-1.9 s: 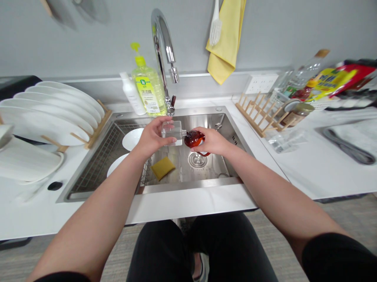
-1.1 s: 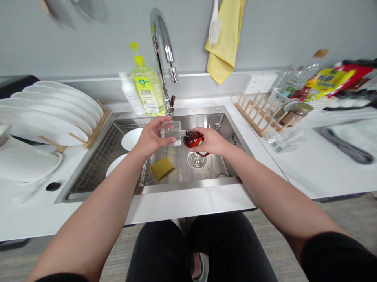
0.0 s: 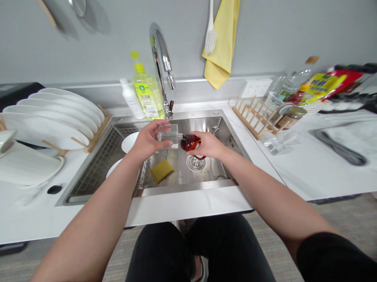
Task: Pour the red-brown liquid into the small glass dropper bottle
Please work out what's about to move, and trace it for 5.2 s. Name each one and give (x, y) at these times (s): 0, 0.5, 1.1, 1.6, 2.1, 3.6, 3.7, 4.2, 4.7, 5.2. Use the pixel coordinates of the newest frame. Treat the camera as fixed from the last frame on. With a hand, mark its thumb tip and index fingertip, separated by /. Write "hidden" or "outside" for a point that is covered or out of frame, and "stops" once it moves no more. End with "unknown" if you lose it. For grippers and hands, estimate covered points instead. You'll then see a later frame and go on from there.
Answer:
clear square plastic bottle: (168, 136) (168, 133) (166, 132) (166, 132) (166, 131) (167, 127) (167, 127) (168, 125) stops
left hand: (174, 145)/(168, 125) (174, 144)/(167, 123) (173, 143)/(166, 120) (172, 143)/(167, 121) (172, 143)/(167, 119) (173, 139)/(169, 114) (173, 139)/(170, 114) (174, 138)/(172, 113) stops

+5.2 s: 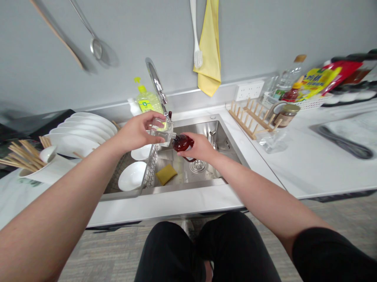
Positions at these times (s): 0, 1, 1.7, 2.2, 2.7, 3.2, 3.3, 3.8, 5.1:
clear square plastic bottle: (161, 131) (162, 128) (162, 127) (163, 126) (165, 126) (166, 127) (166, 128) (167, 125) (171, 120)
left hand: (166, 142)/(165, 121) (166, 141)/(166, 119) (167, 139)/(167, 118) (167, 138)/(170, 117) (168, 139)/(171, 119) (169, 139)/(172, 120) (169, 139)/(172, 120) (169, 137)/(174, 119) (171, 134)/(177, 114)

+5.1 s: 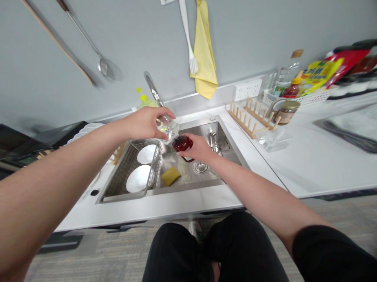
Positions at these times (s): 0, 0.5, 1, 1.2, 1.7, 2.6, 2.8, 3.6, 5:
clear square plastic bottle: (167, 126) (169, 125) (170, 122) (171, 121) (173, 118) (176, 117) (177, 116) stops
left hand: (168, 138)/(173, 120) (169, 137)/(175, 119) (170, 134)/(176, 117) (171, 133)/(178, 116) (173, 131)/(181, 114) (175, 129)/(183, 112) (176, 128)/(183, 111) (178, 126)/(184, 110) (179, 121)/(184, 110)

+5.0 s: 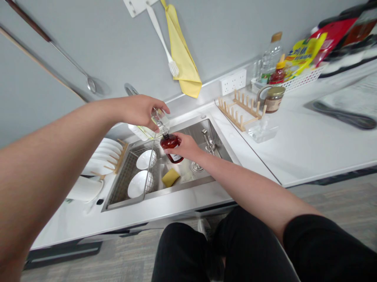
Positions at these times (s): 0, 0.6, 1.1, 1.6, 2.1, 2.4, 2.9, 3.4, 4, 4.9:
clear square plastic bottle: (160, 120) (161, 119) (162, 118) (162, 118) (150, 128) (139, 150) (132, 185) (142, 188) (145, 188) (169, 187)
red-brown bottle with white label: (172, 148) (172, 148) (172, 148) (172, 148) (173, 148) (171, 154) (168, 165) (248, 157) (255, 149) (255, 149)
left hand: (161, 127)/(166, 114) (158, 130)/(168, 113) (159, 130)/(168, 113) (159, 130)/(168, 112) (155, 137)/(156, 119) (148, 153)/(142, 136) (131, 189)/(125, 174) (147, 195)/(139, 180) (149, 195)/(142, 181) (68, 215)/(63, 217)
right hand: (164, 152)/(167, 139) (163, 152)/(168, 139) (164, 151)/(168, 139) (164, 151)/(169, 139) (164, 153)/(167, 138) (163, 161)/(162, 144) (157, 176)/(162, 149) (236, 164)/(246, 141) (249, 172)/(286, 142) (166, 203)/(173, 179)

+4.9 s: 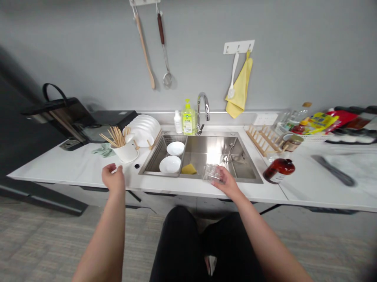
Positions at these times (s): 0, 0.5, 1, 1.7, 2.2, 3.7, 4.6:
clear square plastic bottle: (213, 173) (215, 172) (218, 176) (220, 176) (219, 178) (219, 174) (221, 175)
white pump cap with tube: (124, 168) (123, 168) (194, 168) (208, 173) (209, 176) (213, 171) (209, 171)
left hand: (125, 165)/(119, 165) (129, 168)/(122, 167) (198, 168)/(197, 166) (209, 175)/(215, 169) (207, 177)/(218, 173) (215, 175)/(208, 161) (216, 174)/(212, 162)

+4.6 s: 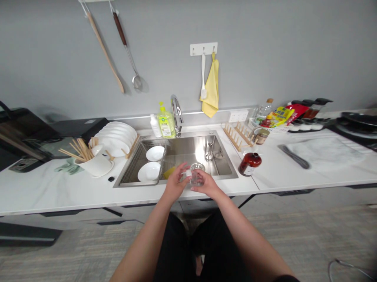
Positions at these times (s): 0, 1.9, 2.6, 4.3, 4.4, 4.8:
clear square plastic bottle: (193, 178) (84, 183) (88, 183) stops
small clear square bottle: (252, 148) (252, 148) (252, 148) hidden hidden (263, 202)
left hand: (192, 177)/(188, 164) (97, 187)/(72, 187) (153, 183)/(151, 180) (180, 172)/(180, 171) (180, 172)/(180, 169) (180, 174)/(179, 167)
right hand: (190, 190)/(191, 173) (191, 182)/(190, 176) (190, 182)/(190, 176) unknown

